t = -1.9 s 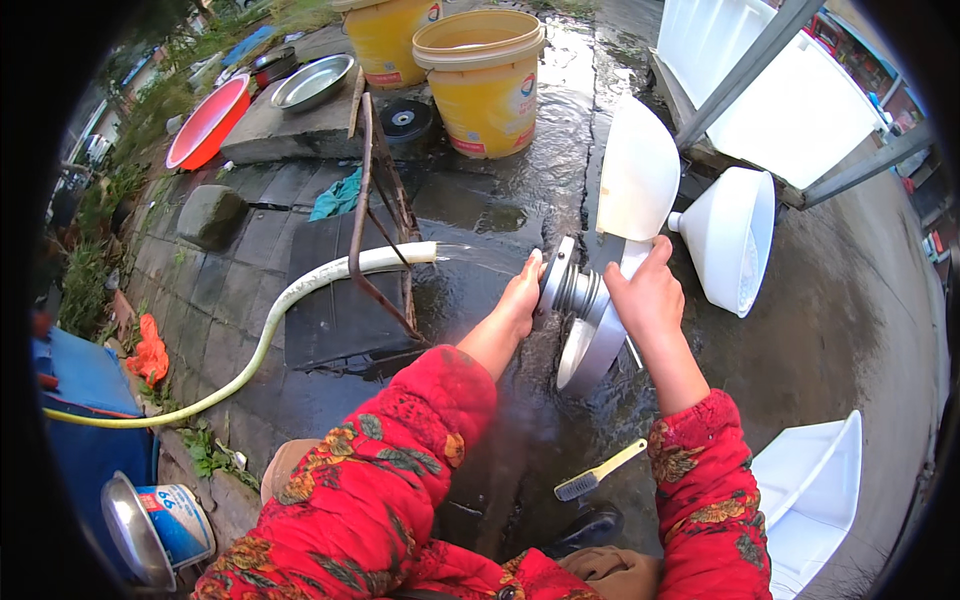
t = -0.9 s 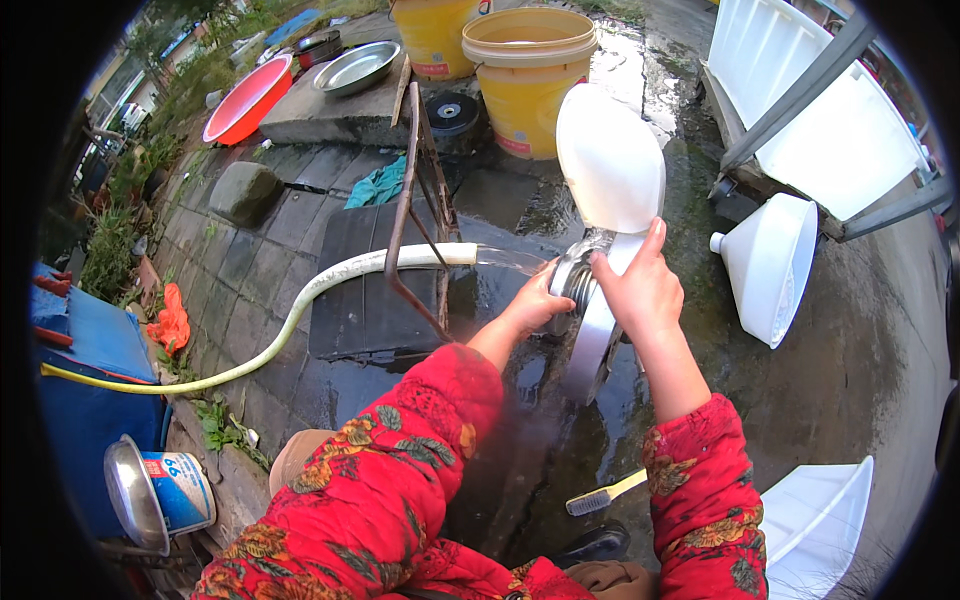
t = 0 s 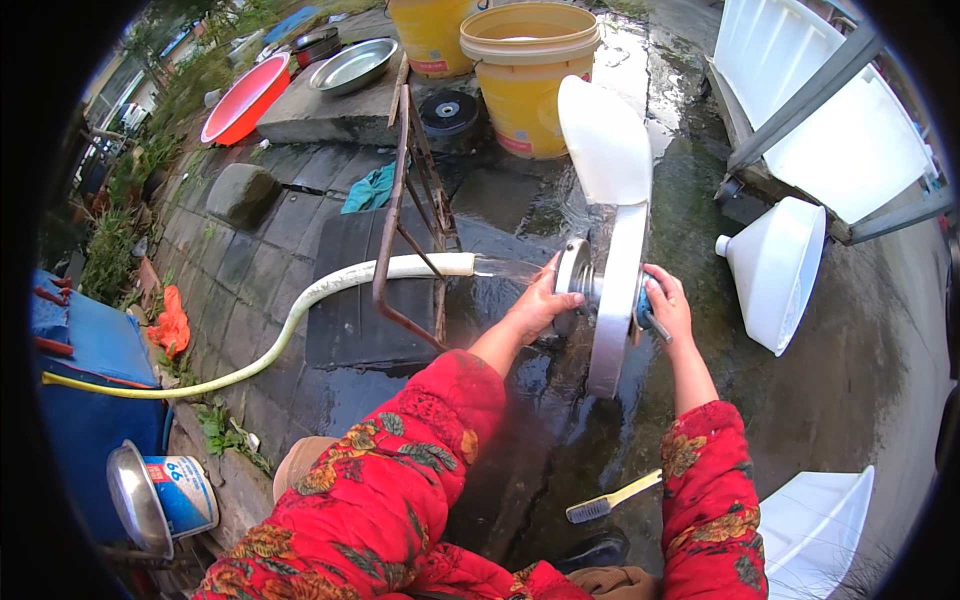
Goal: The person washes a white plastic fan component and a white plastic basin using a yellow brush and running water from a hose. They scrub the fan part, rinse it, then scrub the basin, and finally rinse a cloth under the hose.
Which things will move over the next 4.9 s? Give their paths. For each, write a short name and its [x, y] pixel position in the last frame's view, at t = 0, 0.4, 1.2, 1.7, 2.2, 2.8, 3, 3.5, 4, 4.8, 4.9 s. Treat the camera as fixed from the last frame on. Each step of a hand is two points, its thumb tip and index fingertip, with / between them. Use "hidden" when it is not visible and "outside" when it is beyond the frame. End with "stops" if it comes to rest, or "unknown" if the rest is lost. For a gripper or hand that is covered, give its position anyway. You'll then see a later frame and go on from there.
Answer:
round metal machine cover with white chute and blue hub: [617, 288] [642, 288] [652, 294] [628, 285] [621, 278] [611, 285] [614, 292] [601, 298] [582, 301] [591, 305] [589, 313]
left hand: [584, 299]/[575, 253] [581, 319]/[583, 255] [587, 299]/[587, 262] [567, 291]/[559, 266] [560, 291]/[554, 273] [563, 285]/[546, 278] [560, 275]/[550, 271] [552, 265]/[556, 274] [548, 270]/[544, 271] [550, 279]/[543, 258] [554, 274]/[553, 260]
right hand: [650, 280]/[649, 269] [674, 272]/[662, 272] [685, 286]/[674, 283] [671, 278]/[665, 274] [667, 272]/[662, 269] [661, 280]/[657, 274] [661, 286]/[657, 278] [645, 300]/[646, 287] [630, 302]/[634, 288] [639, 309]/[632, 305] [639, 317]/[635, 313]

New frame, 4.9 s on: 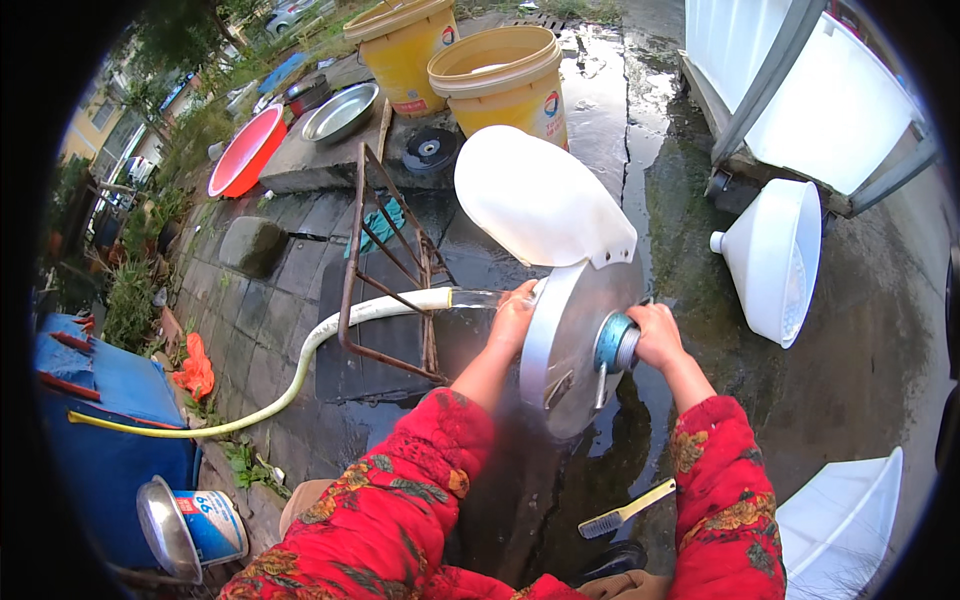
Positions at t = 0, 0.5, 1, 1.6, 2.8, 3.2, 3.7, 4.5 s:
round metal machine cover with white chute and blue hub: [582, 330] [610, 364] [605, 359] [586, 343] [581, 334] stops
yellow scrub brush: [627, 510] [627, 510] [627, 510] [627, 510] [627, 510] [627, 510] [670, 455] [656, 369]
left hand: [542, 296]/[542, 282] [525, 287]/[573, 307] [535, 324]/[539, 323] [526, 292]/[521, 285] [577, 381]/[548, 338] [560, 357]/[541, 320] [593, 345]/[551, 306] [590, 347]/[570, 321]
right hand: [633, 328]/[628, 325] [653, 377]/[662, 379] [634, 365]/[646, 381] [585, 359]/[602, 382] [623, 327]/[635, 291] [631, 478]/[631, 453] [697, 482]/[696, 464] [659, 401]/[659, 378]

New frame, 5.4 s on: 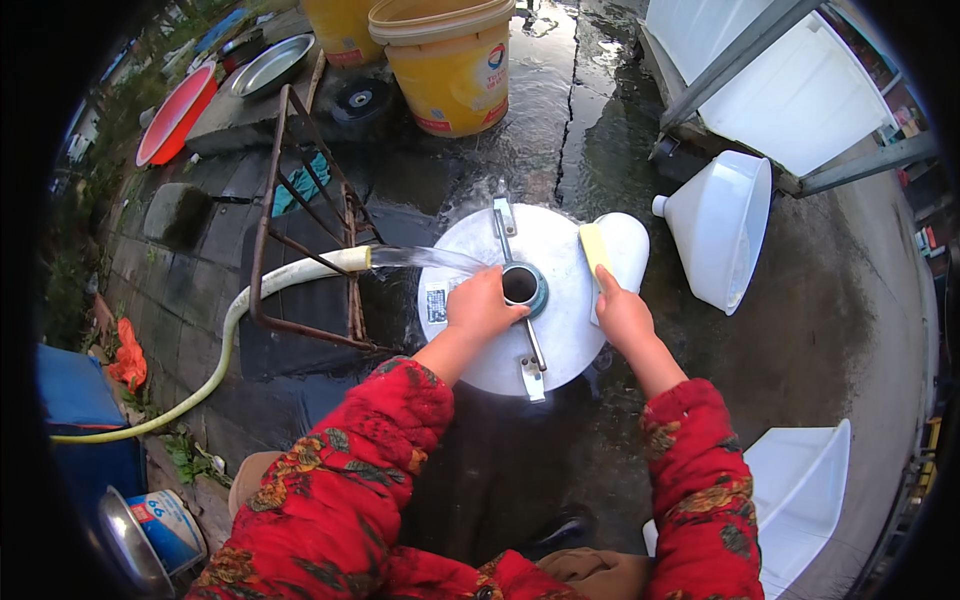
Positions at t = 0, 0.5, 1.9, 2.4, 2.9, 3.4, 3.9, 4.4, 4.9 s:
yellow scrub brush: [595, 256] [588, 263] [520, 220] [535, 239] [519, 204] [521, 211] [515, 199] [599, 342] [547, 385]
left hand: [521, 309]/[499, 281] [526, 313]/[504, 277] [523, 358]/[476, 286] unknown
right hand: [604, 313]/[604, 282] [597, 302]/[597, 277] [556, 263]/[544, 242] [549, 268]/[543, 245] [536, 239]/[532, 221] [533, 235]/[530, 221] [532, 228]/[526, 208] [621, 384]/[613, 351] [593, 414]/[566, 393]

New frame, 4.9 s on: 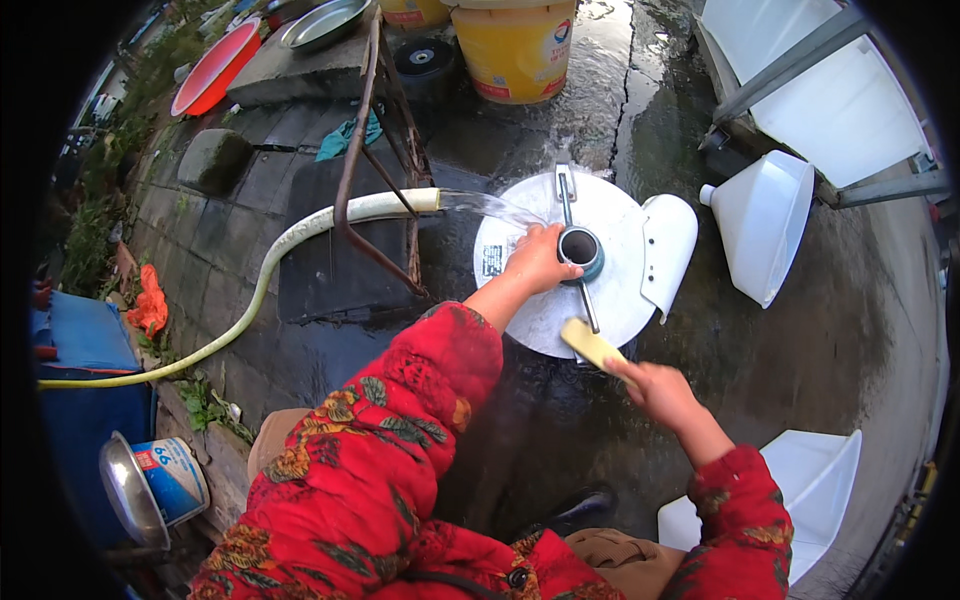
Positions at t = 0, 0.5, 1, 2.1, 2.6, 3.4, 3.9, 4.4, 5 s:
yellow scrub brush: [595, 349] [581, 339] [585, 324] [533, 214] [517, 222] [546, 281] [615, 282] [601, 238] [589, 255]
left hand: [576, 273]/[560, 228] [575, 272]/[557, 232] [575, 274]/[560, 233] [482, 238]/[495, 245] [466, 241]/[489, 244] [529, 240]/[499, 225] [556, 270]/[556, 235] [565, 286]/[554, 230] [563, 289]/[554, 233]
right hand: [632, 386]/[609, 362] [622, 367]/[597, 349] [632, 370]/[608, 348] [526, 265]/[535, 238] [519, 269]/[521, 237] [556, 322]/[553, 289] [622, 276]/[594, 281] [595, 231]/[591, 238] [590, 246]/[586, 256]

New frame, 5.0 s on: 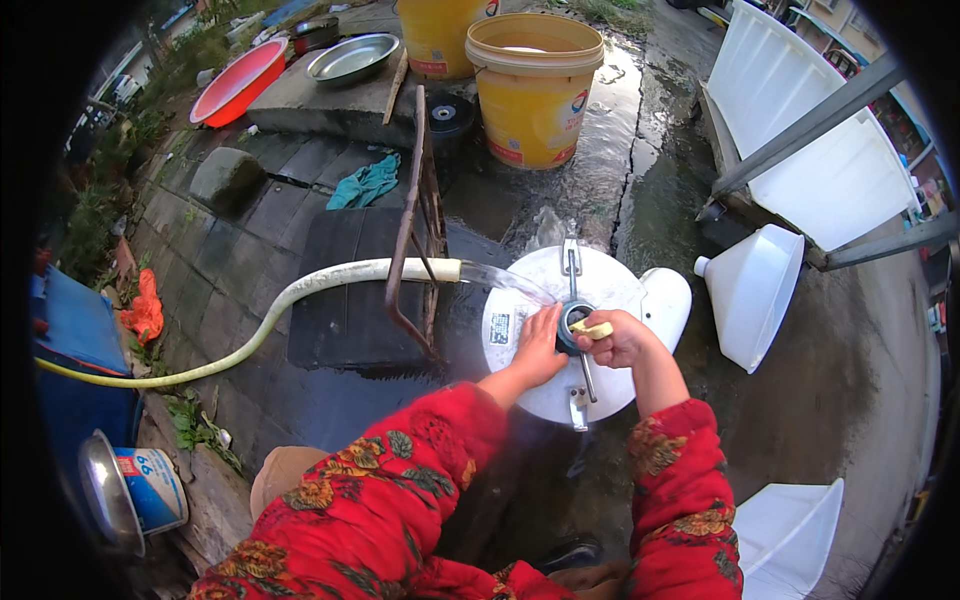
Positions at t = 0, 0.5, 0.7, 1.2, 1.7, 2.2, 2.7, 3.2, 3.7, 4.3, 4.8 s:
yellow scrub brush: [591, 328] [599, 302] [598, 322] [611, 328] [592, 316] [583, 317] [593, 308] [581, 309] [585, 310] [583, 323] [585, 323]
right hand: [593, 320]/[589, 330] [591, 296]/[586, 297] [603, 308]/[594, 313] [643, 336]/[647, 333] [584, 299]/[596, 305] [568, 325]/[579, 315] [587, 300]/[590, 301] [586, 306]/[591, 292] [603, 298]/[603, 277] [577, 329]/[590, 324] [586, 299]/[587, 305]

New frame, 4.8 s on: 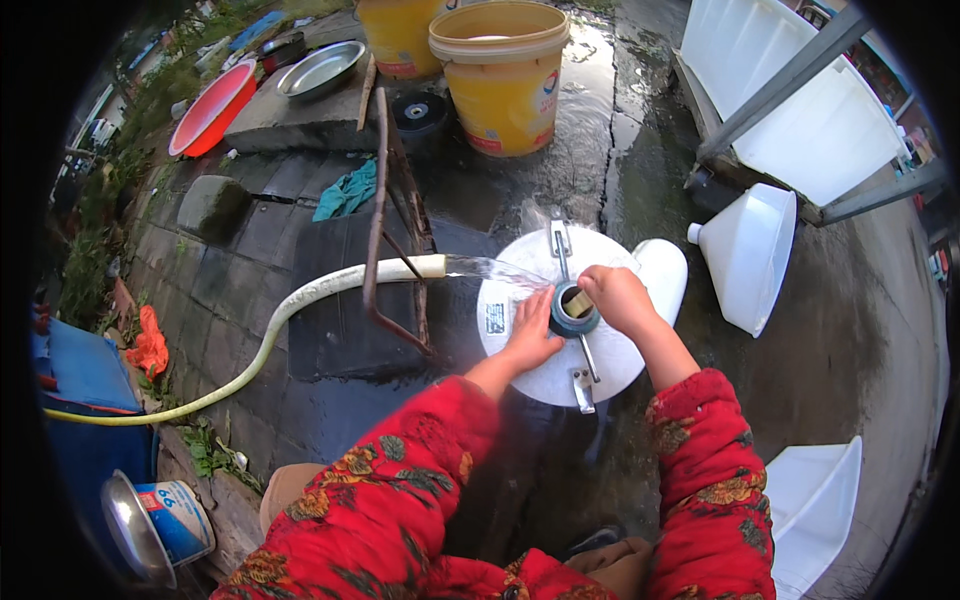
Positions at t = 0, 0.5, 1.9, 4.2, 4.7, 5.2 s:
yellow scrub brush: [579, 303] [574, 305] [631, 429] stops
left hand: [560, 341]/[550, 287] [558, 339]/[548, 285] [526, 264]/[553, 271] [566, 272]/[565, 255] [567, 275]/[561, 254] [560, 258]/[565, 255]
right hand: [578, 279]/[580, 285] [581, 276]/[585, 287] [583, 332]/[582, 339] [665, 293]/[675, 294] [659, 291]/[678, 285] [581, 314]/[567, 338]

